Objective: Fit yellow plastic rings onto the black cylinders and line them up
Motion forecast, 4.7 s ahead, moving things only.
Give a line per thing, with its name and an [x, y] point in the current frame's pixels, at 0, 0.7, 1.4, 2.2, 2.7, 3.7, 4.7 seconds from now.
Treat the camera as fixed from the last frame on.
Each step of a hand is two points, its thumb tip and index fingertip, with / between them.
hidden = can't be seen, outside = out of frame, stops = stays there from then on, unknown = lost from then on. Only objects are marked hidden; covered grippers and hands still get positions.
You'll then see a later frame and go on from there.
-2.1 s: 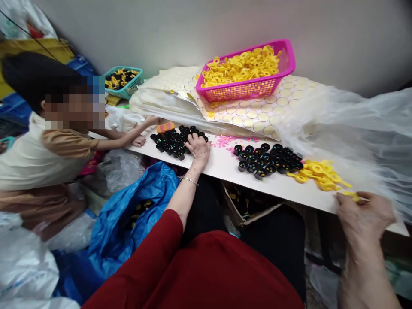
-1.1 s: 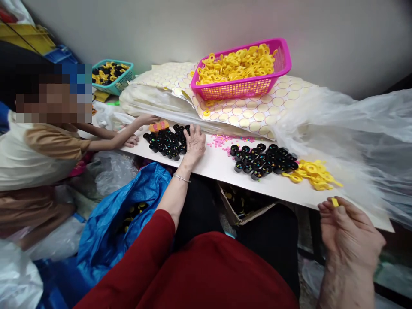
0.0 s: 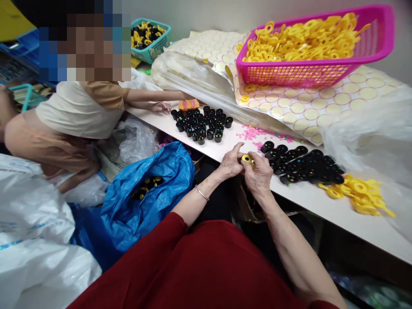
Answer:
yellow plastic ring: [246, 159] [249, 160] [243, 157] [244, 159] [244, 157] [245, 154] [239, 151]
black cylinder: [241, 160] [244, 162] [229, 151] [232, 150] [231, 151] [233, 152] [235, 152]
left hand: [242, 164]/[244, 142] [248, 156]/[247, 161] [233, 156]/[232, 148] [235, 154]/[235, 150] [232, 154]/[235, 148] [236, 156]/[235, 151] [233, 145]/[235, 151]
right hand: [244, 161]/[245, 153] [244, 161]/[249, 152] [240, 157]/[243, 151] [239, 136]/[238, 138] [233, 147]/[233, 151] [242, 156]/[244, 156] [230, 150]/[230, 150]

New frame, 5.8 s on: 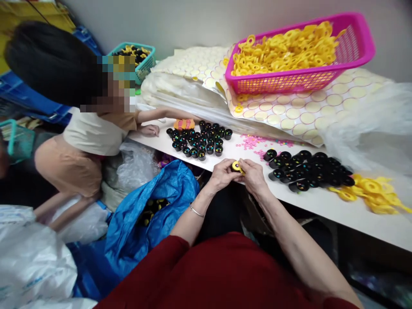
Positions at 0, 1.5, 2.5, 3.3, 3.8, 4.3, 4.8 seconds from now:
yellow plastic ring: [236, 166] [298, 234] [280, 197] [271, 218] hidden hidden hidden
left hand: [245, 174]/[240, 166] [305, 246]/[297, 239] [292, 209]/[279, 198] [278, 225]/[270, 215] [226, 156]/[219, 154] [231, 156]/[226, 152] [237, 160]/[234, 155]
right hand: [238, 159]/[238, 165] [298, 242]/[290, 221] [343, 210]/[340, 208] [337, 204]/[345, 200] [335, 202]/[348, 207] [250, 162]/[244, 159] [245, 153]/[241, 152]

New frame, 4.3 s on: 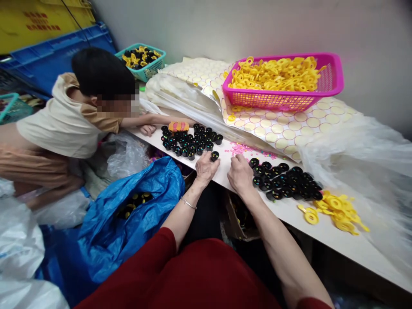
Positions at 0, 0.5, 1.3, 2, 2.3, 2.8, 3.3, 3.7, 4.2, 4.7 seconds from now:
black cylinder: [214, 155] [218, 160] [221, 166] stops
left hand: [218, 158]/[215, 154] [223, 163]/[222, 158] [224, 168]/[225, 165] stops
right hand: [234, 166]/[229, 162] [232, 158]/[229, 157] [224, 162]/[222, 166] [227, 161]/[225, 163] [225, 163]/[223, 164] [225, 164]/[222, 164] [229, 167]/[229, 172] [229, 177]/[228, 177] [231, 172]/[229, 175] [227, 163]/[226, 165]

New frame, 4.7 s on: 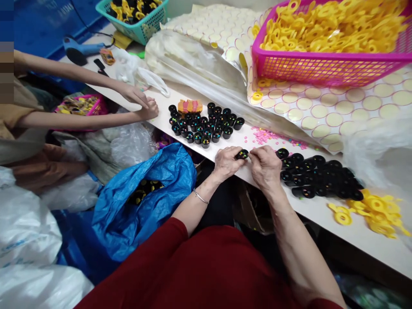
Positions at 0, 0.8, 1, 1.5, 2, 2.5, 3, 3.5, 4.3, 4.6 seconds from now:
black cylinder: [242, 154] [240, 156] [241, 154] [246, 160] [255, 168] [255, 168] [257, 173] [255, 168] [251, 169] [250, 178]
yellow plastic ring: [342, 216] [342, 216] [342, 216] [344, 213] [337, 218] [264, 196] [257, 171] [255, 165] [253, 166] [255, 177]
left hand: [245, 160]/[244, 153] [242, 159]/[245, 154] [243, 159]/[244, 154] [250, 165]/[248, 157] [261, 182]/[257, 161] [264, 196]/[258, 189] [261, 165]/[251, 167] [257, 159]/[249, 162] [264, 157]/[249, 161] [264, 192]/[257, 174]
right hand: [251, 154]/[248, 155] [244, 152]/[240, 157] [251, 156]/[247, 156] [336, 213]/[351, 214] [328, 218]/[335, 215] [262, 200]/[257, 192] [253, 175]/[254, 169] [252, 168]/[252, 165] [256, 156]/[254, 161] [263, 175]/[262, 176]

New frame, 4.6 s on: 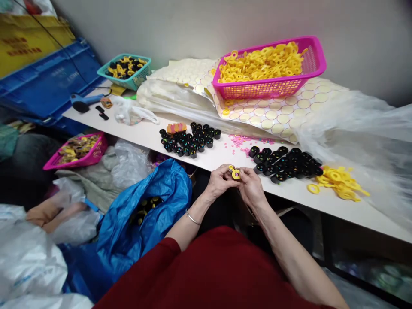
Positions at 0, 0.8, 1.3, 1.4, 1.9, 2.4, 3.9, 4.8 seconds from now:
yellow plastic ring: [236, 173] [273, 235] [276, 235] [275, 234] [270, 230] [263, 215] hidden hidden
left hand: [243, 183]/[237, 171] [275, 245]/[276, 228] [273, 244]/[279, 233] [273, 244]/[279, 236] [270, 238]/[272, 232] [256, 217]/[261, 213] [217, 147]/[211, 146] [227, 162]/[225, 154]
right hand: [239, 169]/[241, 171] [275, 233]/[264, 223] [273, 240]/[263, 218] [271, 241]/[264, 220] [266, 238]/[260, 215] [254, 213]/[251, 200] [307, 187]/[310, 184] [244, 166]/[240, 166]

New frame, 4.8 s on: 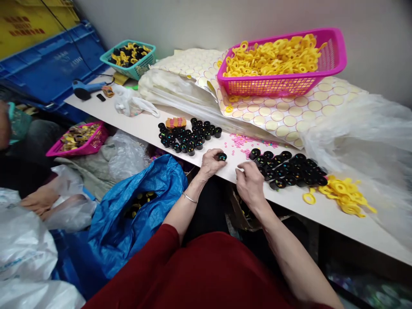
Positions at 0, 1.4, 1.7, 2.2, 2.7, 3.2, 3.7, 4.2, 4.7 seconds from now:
yellow plastic ring: [309, 198] [309, 198] [309, 198] [309, 198] [311, 196] [289, 204] [222, 181] [207, 163] [210, 159]
left hand: [225, 162]/[224, 152] [223, 162]/[226, 156] [223, 161]/[226, 157] [223, 161]/[226, 156] [225, 161]/[223, 152] [225, 169]/[222, 160] [221, 174]/[219, 176] [206, 159]/[207, 160] [212, 160]/[211, 157]
right hand: [242, 168]/[237, 167] [223, 155]/[223, 157] [222, 155]/[222, 160] [222, 156]/[220, 158] [295, 191]/[309, 192] [289, 200]/[295, 201] [217, 182]/[220, 175] [235, 156]/[233, 155] [230, 161]/[229, 165]

